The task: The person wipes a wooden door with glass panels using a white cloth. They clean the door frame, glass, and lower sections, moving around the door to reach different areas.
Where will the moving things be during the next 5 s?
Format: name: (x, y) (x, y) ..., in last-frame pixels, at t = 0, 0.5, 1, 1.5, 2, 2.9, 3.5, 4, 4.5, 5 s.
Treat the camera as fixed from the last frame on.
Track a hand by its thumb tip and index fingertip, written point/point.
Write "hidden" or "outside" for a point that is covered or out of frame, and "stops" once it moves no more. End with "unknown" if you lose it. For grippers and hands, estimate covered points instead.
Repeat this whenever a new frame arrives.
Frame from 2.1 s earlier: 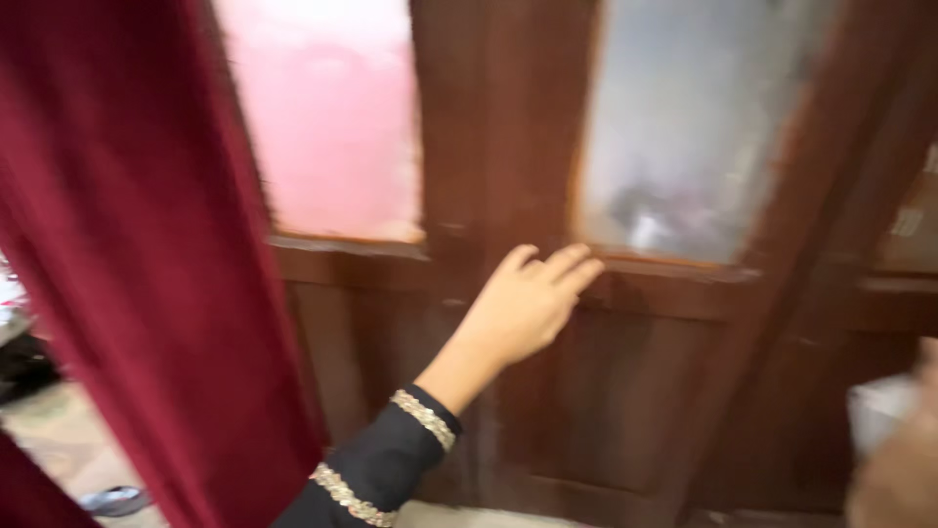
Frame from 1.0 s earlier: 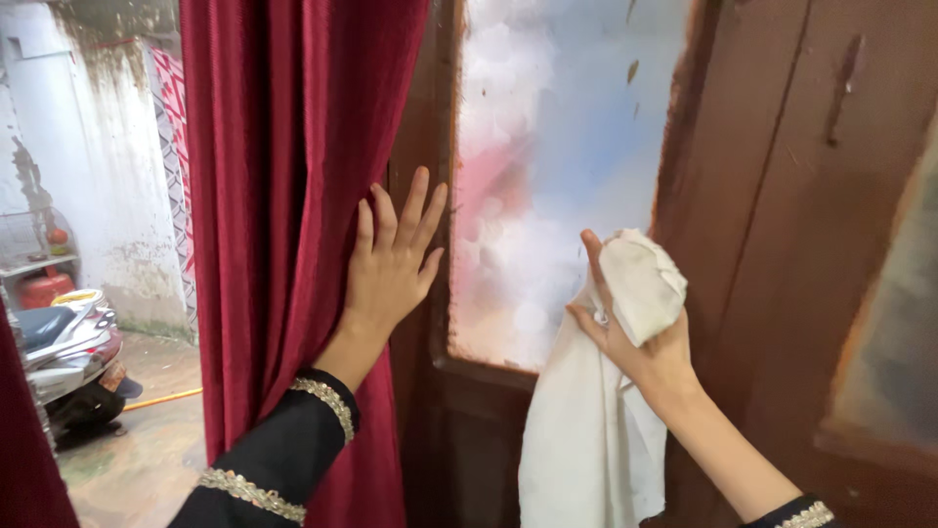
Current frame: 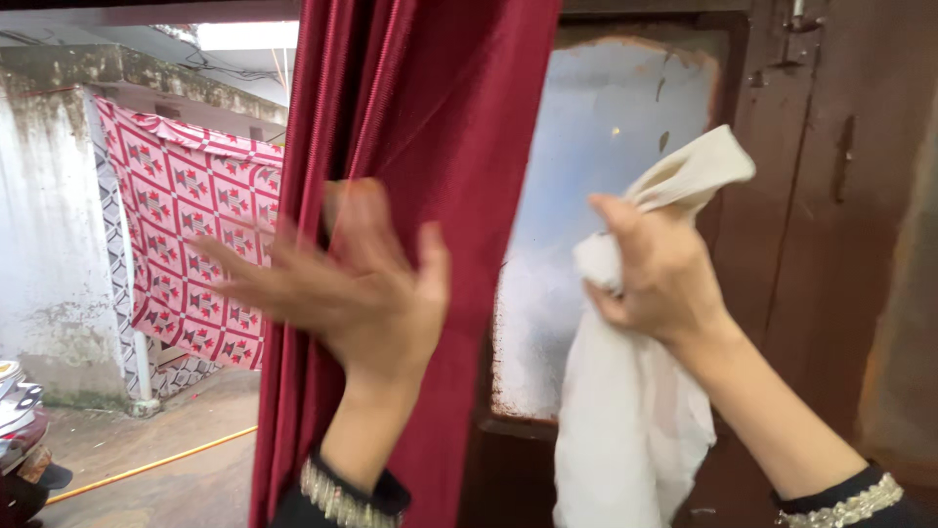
white cloth: (633, 367) (756, 375) outside outside outside (762, 149) (684, 16) outside outside outside
maroon satin curtain: (410, 205) (725, 283) outside outside outside hidden hidden hidden hidden hidden
left hand: (421, 228)/(335, 200) (687, 326)/(666, 284) outside outside outside (543, 222)/(523, 196) (464, 62)/outside (454, 74)/(415, 14) (437, 67)/(407, 8) (415, 74)/(395, 18)
right hand: (597, 264)/(599, 203) (727, 230)/(676, 206) outside outside outside (790, 118)/(838, 61) outside outside outside outside

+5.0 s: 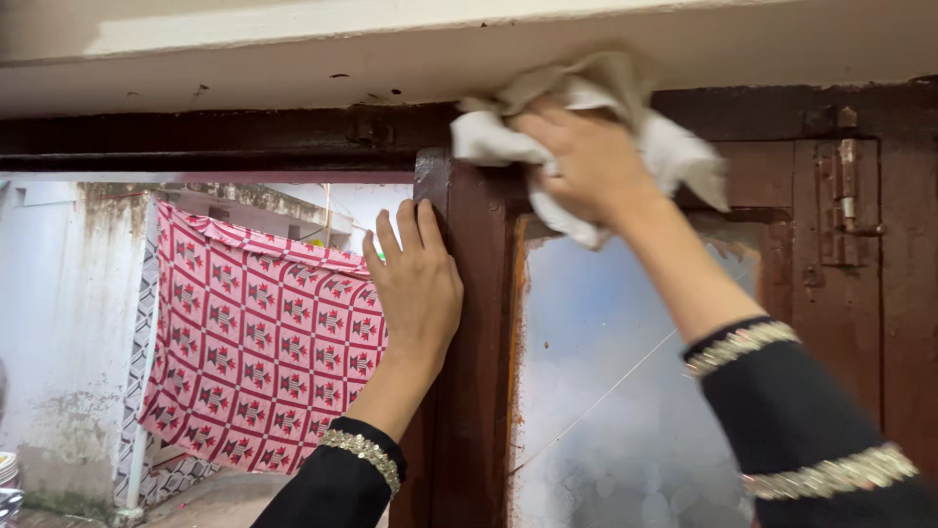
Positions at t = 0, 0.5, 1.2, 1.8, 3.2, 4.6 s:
white cloth: (601, 132) (533, 159) (504, 525) outside outside outside
left hand: (437, 250)/(419, 202) (467, 240)/(438, 182) (445, 480)/(457, 433) outside outside outside
right hand: (539, 168)/(514, 123) (464, 210)/(446, 154) (442, 524)/(433, 494) outside outside outside

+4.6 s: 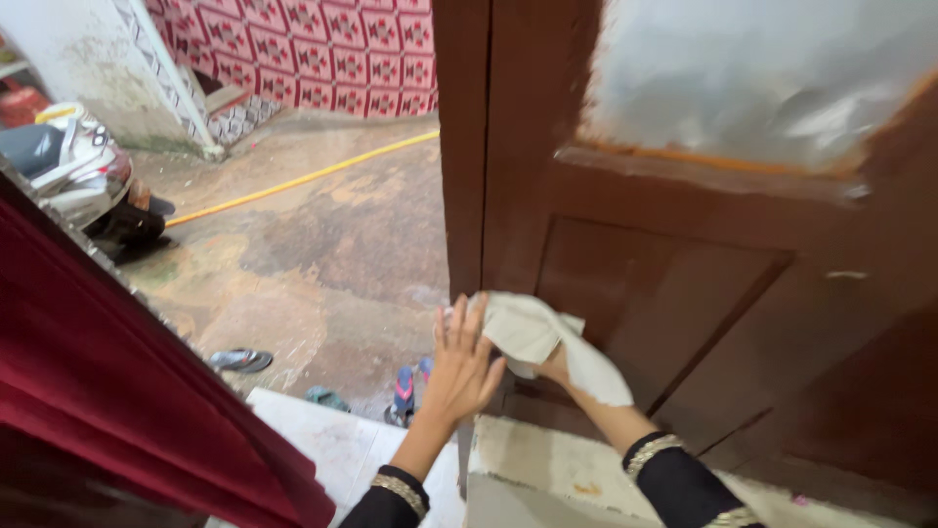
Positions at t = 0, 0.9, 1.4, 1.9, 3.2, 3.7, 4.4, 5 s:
white cloth: (539, 337) (725, 228) (789, 216) (764, 2) hidden hidden hidden hidden
left hand: (505, 357)/(493, 334) (582, 199)/(561, 125) (573, 194)/(556, 118) outside unknown
right hand: (484, 333)/(466, 306) (641, 227)/(664, 179) (721, 230)/(733, 176) (688, 58)/outside unknown

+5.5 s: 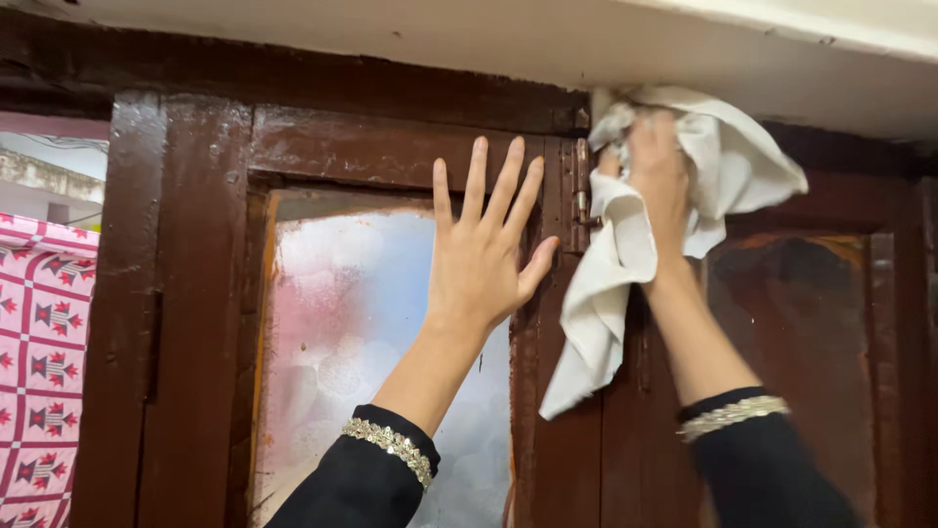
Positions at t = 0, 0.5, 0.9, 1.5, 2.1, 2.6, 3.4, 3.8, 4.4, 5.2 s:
white cloth: (652, 205) (650, 210) (653, 225) (657, 386) (598, 427) (586, 382) (581, 381) outside (437, 364) outside
left hand: (555, 242)/(534, 157) (553, 243)/(533, 159) (566, 256)/(543, 176) (560, 331)/(556, 262) (511, 425)/(507, 383) (509, 413)/(502, 349) (465, 442)/(472, 372) (469, 452)/(476, 383) (280, 476)/(277, 407) outside
right hand: (619, 161)/(629, 132) (613, 167)/(624, 126) (626, 173)/(636, 136) (592, 365)/(598, 308) (545, 403)/(541, 338) (535, 351)/(532, 294) (517, 369)/(532, 300) outside/(516, 491) (364, 316)/(395, 254) outside/(420, 490)

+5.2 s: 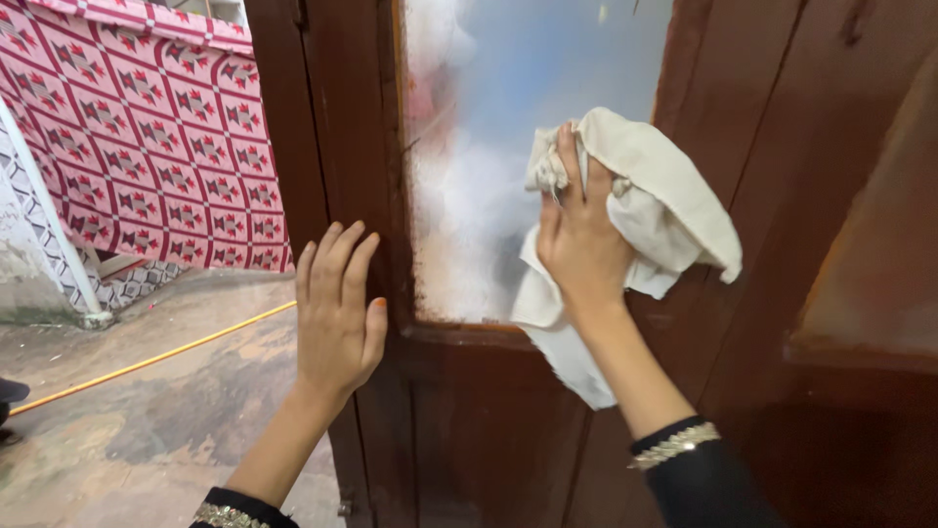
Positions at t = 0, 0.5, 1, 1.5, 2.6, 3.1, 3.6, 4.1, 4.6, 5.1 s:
white cloth: (623, 220) (509, 384) (639, 430) (710, 226) (789, 141) (782, 344) (865, 217) (855, 382) (906, 72) outside
left hand: (379, 297)/(369, 233) (419, 384)/(396, 321) (424, 383)/(404, 324) (549, 344)/(549, 282) (736, 137)/(758, 47) (727, 364)/(733, 304) (729, 168)/(763, 81) (714, 210)/(738, 140) outside outside
right hand: (538, 184)/(559, 119) (441, 364)/(443, 330) (518, 413)/(523, 371) (674, 233)/(687, 191) (746, 126)/(774, 51) (734, 344)/(728, 278) (816, 190)/(854, 119) (813, 342)/(829, 348) (874, 38)/outside outside

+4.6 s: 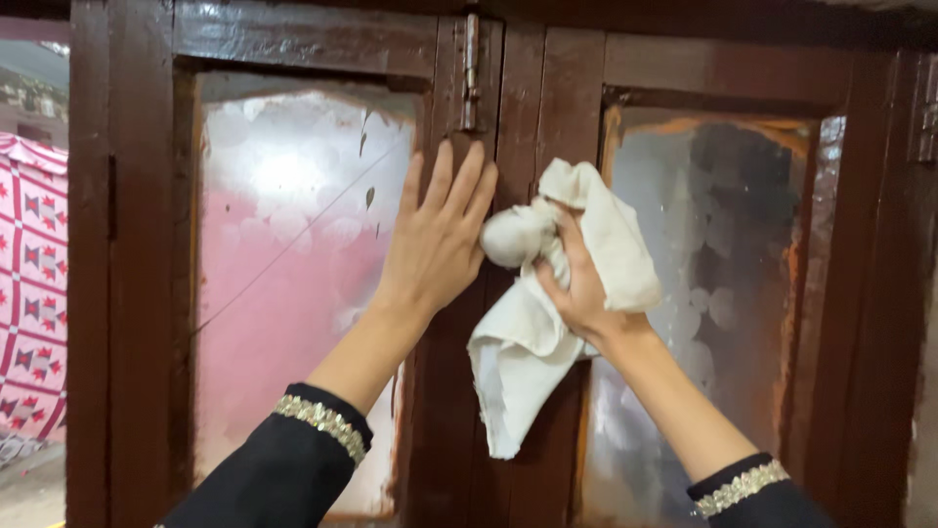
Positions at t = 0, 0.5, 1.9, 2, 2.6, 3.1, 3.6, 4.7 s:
white cloth: (564, 286) (529, 139) (618, 116) (627, 124) (774, 103) (821, 99) (667, 114) (674, 507)
left hand: (476, 230)/(487, 164) (483, 187)/(468, 114) (540, 98)/(533, 30) (565, 87)/(557, 9) (627, 98)/(619, 32) (652, 94)/(661, 27) (597, 89)/(589, 36) (585, 454)/(582, 388)
right hand: (539, 262)/(552, 201) (495, 114)/(521, 45) (596, 100)/(621, 44) (601, 105)/(618, 44) (713, 94)/(759, 43) (790, 71)/(807, 47) (658, 103)/(681, 58) (632, 475)/(624, 414)

